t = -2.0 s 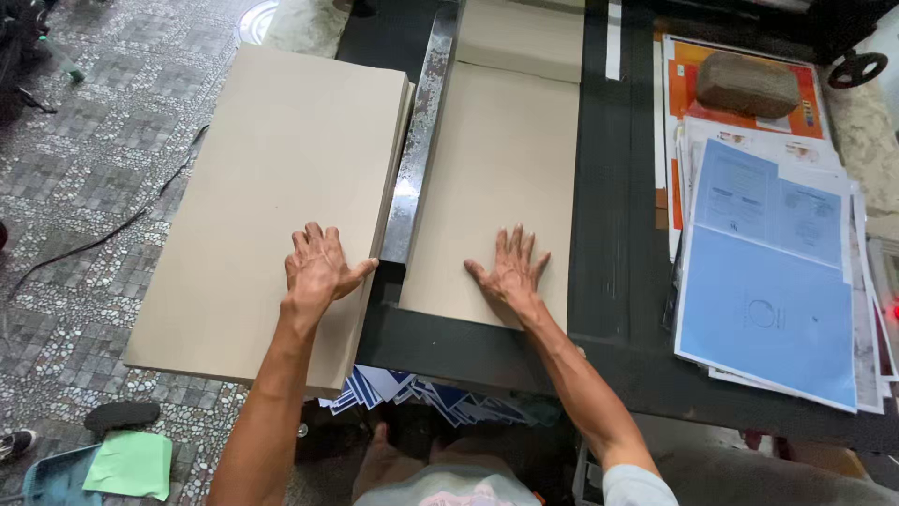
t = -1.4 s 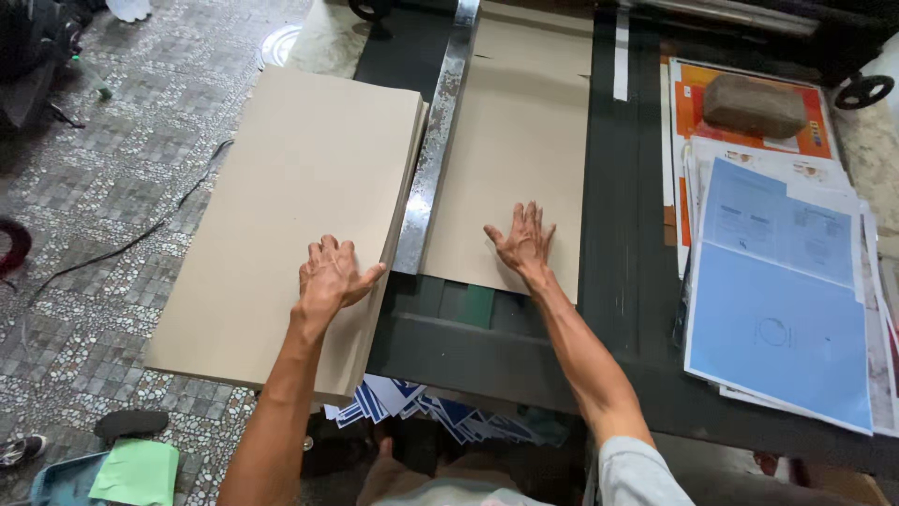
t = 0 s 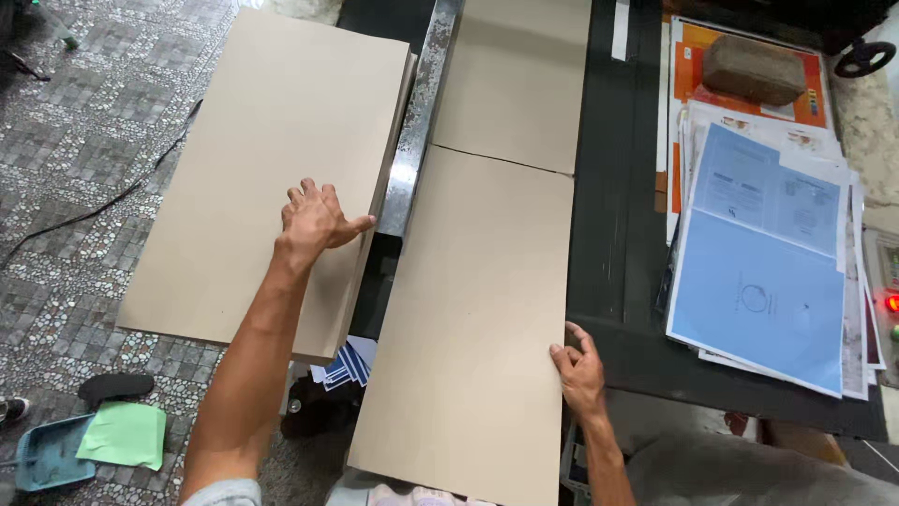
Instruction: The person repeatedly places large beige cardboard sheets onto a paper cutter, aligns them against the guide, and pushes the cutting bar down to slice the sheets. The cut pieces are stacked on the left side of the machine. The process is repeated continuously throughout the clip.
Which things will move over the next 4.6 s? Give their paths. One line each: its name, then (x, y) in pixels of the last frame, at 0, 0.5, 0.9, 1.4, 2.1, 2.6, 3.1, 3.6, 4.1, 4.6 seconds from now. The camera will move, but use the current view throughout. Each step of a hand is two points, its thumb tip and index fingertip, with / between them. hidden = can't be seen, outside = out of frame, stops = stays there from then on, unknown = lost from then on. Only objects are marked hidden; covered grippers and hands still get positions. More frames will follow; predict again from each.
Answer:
beige cardboard sheet: (480, 312) (484, 272) (493, 238) (495, 201) (495, 159) (511, 63) stops
beige cardboard sheet: (278, 169) (278, 169) (278, 169) (278, 169) (278, 169) (269, 184) (442, 252) (478, 330) (480, 304) (485, 263)
left hand: (375, 217)/(327, 197) (377, 221)/(326, 202) (376, 222)/(327, 202) (374, 221)/(326, 201) (374, 223)/(328, 206) (356, 212)/(348, 227) (398, 241)/(384, 220) (369, 228)/(332, 202) stops
right hand: (554, 346)/(564, 326) (559, 302)/(568, 283) (556, 269)/(571, 251) (517, 241)/(540, 218) (470, 210)/(501, 185) (455, 199)/(473, 184) (522, 282)/(519, 275) (557, 356)/(559, 340) (554, 337)/(564, 315) (558, 292)/(569, 274)

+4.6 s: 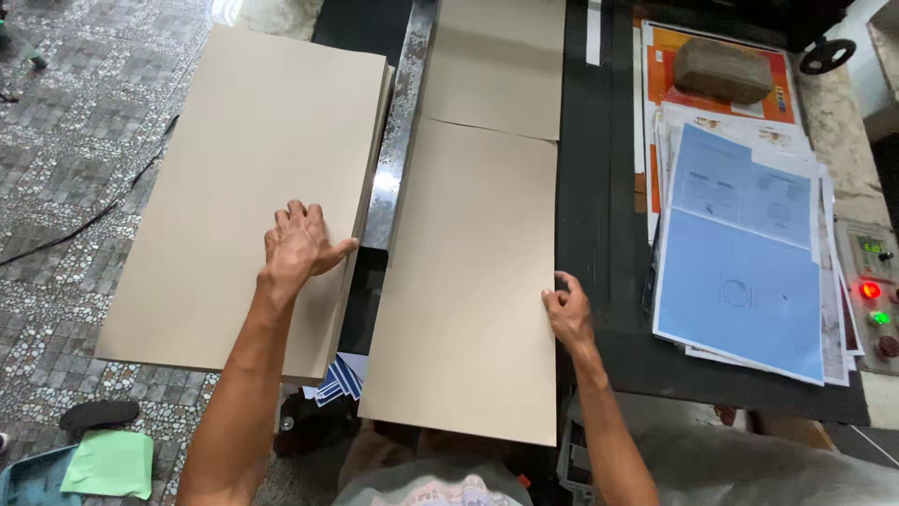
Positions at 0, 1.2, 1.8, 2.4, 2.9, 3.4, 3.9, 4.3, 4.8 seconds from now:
beige cardboard sheet: (472, 270) (476, 187) (477, 149) (488, 83) stops
beige cardboard sheet: (256, 186) (256, 186) (256, 186) (286, 234) (467, 316) (464, 324) (473, 284) (476, 252) (471, 221)
left hand: (352, 243)/(316, 223) (358, 245)/(319, 224) (356, 246)/(319, 226) (408, 265)/(383, 274) (362, 247)/(315, 223) (354, 244)/(316, 224) stops
right hand: (546, 294)/(555, 275) (458, 229)/(486, 210) (461, 190)/(491, 170) (411, 231)/(406, 228) (553, 336)/(546, 321) (546, 343)/(549, 325) (552, 292)/(558, 275) (548, 260)/(559, 241) (515, 230)/(536, 205)

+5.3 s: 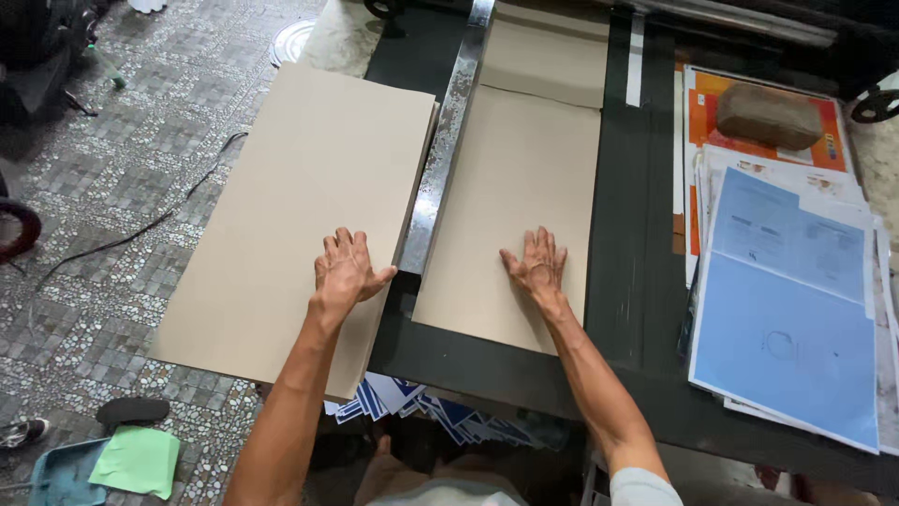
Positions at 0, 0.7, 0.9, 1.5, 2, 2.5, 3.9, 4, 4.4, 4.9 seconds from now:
beige cardboard sheet: (520, 211) (543, 162) (543, 162) (543, 162) (543, 162) (543, 162) (543, 162) (543, 162) hidden hidden
beige cardboard sheet: (306, 214) (308, 217) (364, 258) (510, 363) (502, 356) (501, 314) (518, 214) (519, 206) (524, 184) (539, 78)
beige cardboard sheet: hidden hidden hidden (308, 211) (308, 211) (308, 211) (308, 211) (308, 211) (308, 211) (324, 240)
left hand: (394, 269)/(362, 250) (382, 259)/(376, 271) (441, 290)/(436, 303) (401, 259)/(361, 230) (395, 254)/(358, 232) (394, 258)/(359, 238) (396, 259)/(361, 241) (396, 257)/(361, 241) (394, 257)/(361, 243) (403, 255)/(399, 270)
right hand: (503, 251)/(527, 236) (474, 229)/(486, 223) (452, 279)/(438, 280) (589, 392)/(587, 380) (576, 389)/(586, 368) (578, 349)/(586, 331) (558, 242)/(575, 225) (546, 241)/(565, 222) (484, 273)/(508, 251) (452, 272)/(449, 264)

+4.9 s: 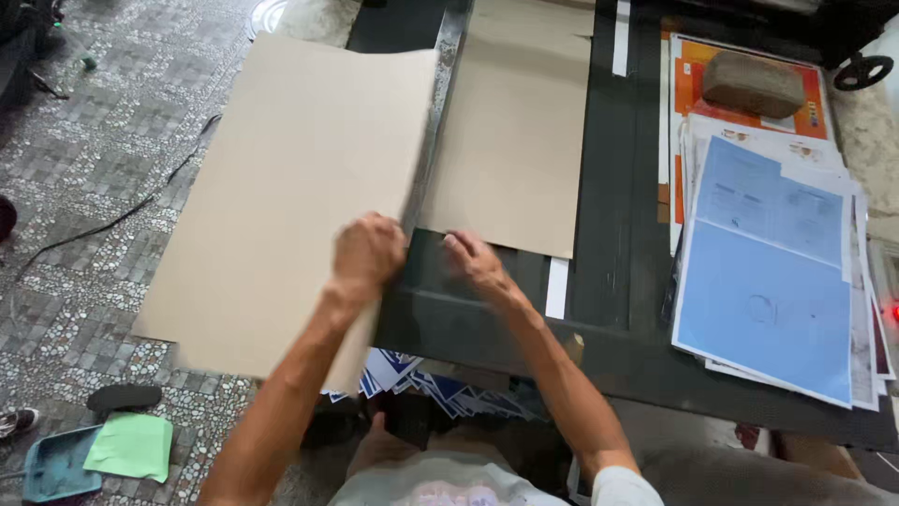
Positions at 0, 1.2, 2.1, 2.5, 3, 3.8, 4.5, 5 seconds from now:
beige cardboard sheet: (309, 211) (487, 313) (496, 243) (500, 215) (500, 181) (510, 119) stops
beige cardboard sheet: hidden (291, 184) (291, 184) (291, 184) (291, 184) (352, 230) (492, 343) (485, 326)
left hand: (390, 226)/(387, 242) (383, 231)/(339, 213) (380, 232)/(339, 215) (381, 232)/(339, 216) (382, 235)/(341, 218) (440, 270)/(433, 267) (383, 245)/(337, 214) (380, 243)/(336, 218)
right hand: (440, 242)/(437, 235) (562, 353)/(571, 329) (556, 268)/(575, 253) (546, 241)/(565, 229) (502, 211)/(519, 214) (427, 242)/(420, 232) (569, 374)/(568, 360) (559, 362)/(570, 342)

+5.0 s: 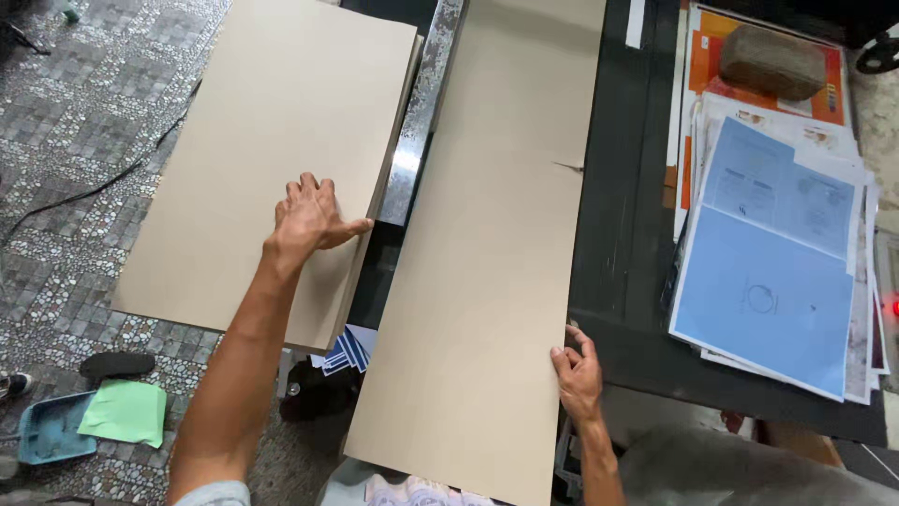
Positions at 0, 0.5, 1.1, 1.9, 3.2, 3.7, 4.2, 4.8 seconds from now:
beige cardboard sheet: (480, 312) (487, 265) (495, 220) (502, 177) (519, 80) stops
beige cardboard sheet: (281, 155) (281, 155) (281, 155) (281, 155) (491, 333) (487, 333) (482, 290) (490, 245)
left hand: (373, 222)/(326, 193) (371, 225)/(327, 200) (371, 224)/(327, 200) (369, 226)/(328, 204) (368, 239)/(318, 209) (362, 236)/(318, 214) (360, 237)/(319, 222) (361, 238)/(320, 225)
right hand: (555, 349)/(566, 328) (561, 305)/(571, 288) (558, 248)/(576, 234) (524, 197)/(550, 179) (566, 362)/(581, 342) (563, 363)/(575, 342) (560, 331)/(569, 311) (566, 279)/(578, 263)

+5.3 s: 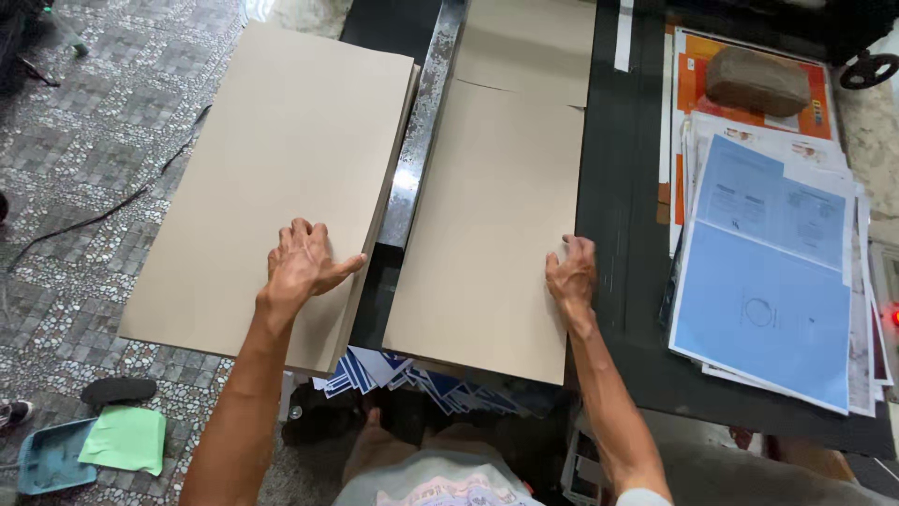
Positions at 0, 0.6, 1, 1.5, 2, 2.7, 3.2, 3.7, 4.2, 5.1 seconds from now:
beige cardboard sheet: (497, 222) (499, 184) (504, 161) (505, 135) (513, 89) stops
beige cardboard sheet: (281, 183) (281, 183) (281, 183) (281, 183) (336, 239) (491, 327) (483, 281) (493, 240) (498, 208) (510, 152)
left hand: (365, 256)/(322, 244) (362, 256)/(322, 243) (362, 259)/(323, 242) (363, 259)/(323, 245) (422, 281)/(419, 290) (377, 249)/(328, 216) (375, 247)/(326, 221) (375, 247)/(327, 222) (373, 247)/(328, 222) (377, 250)/(333, 227)
right hand: (552, 254)/(564, 237) (531, 212)/(556, 202) (472, 241)/(499, 230) (472, 208)/(497, 194) (417, 260)/(403, 265) (566, 372)/(559, 361) (555, 334)/(553, 324) (558, 287)/(574, 270) (540, 247)/(569, 231) (507, 189)/(527, 181)

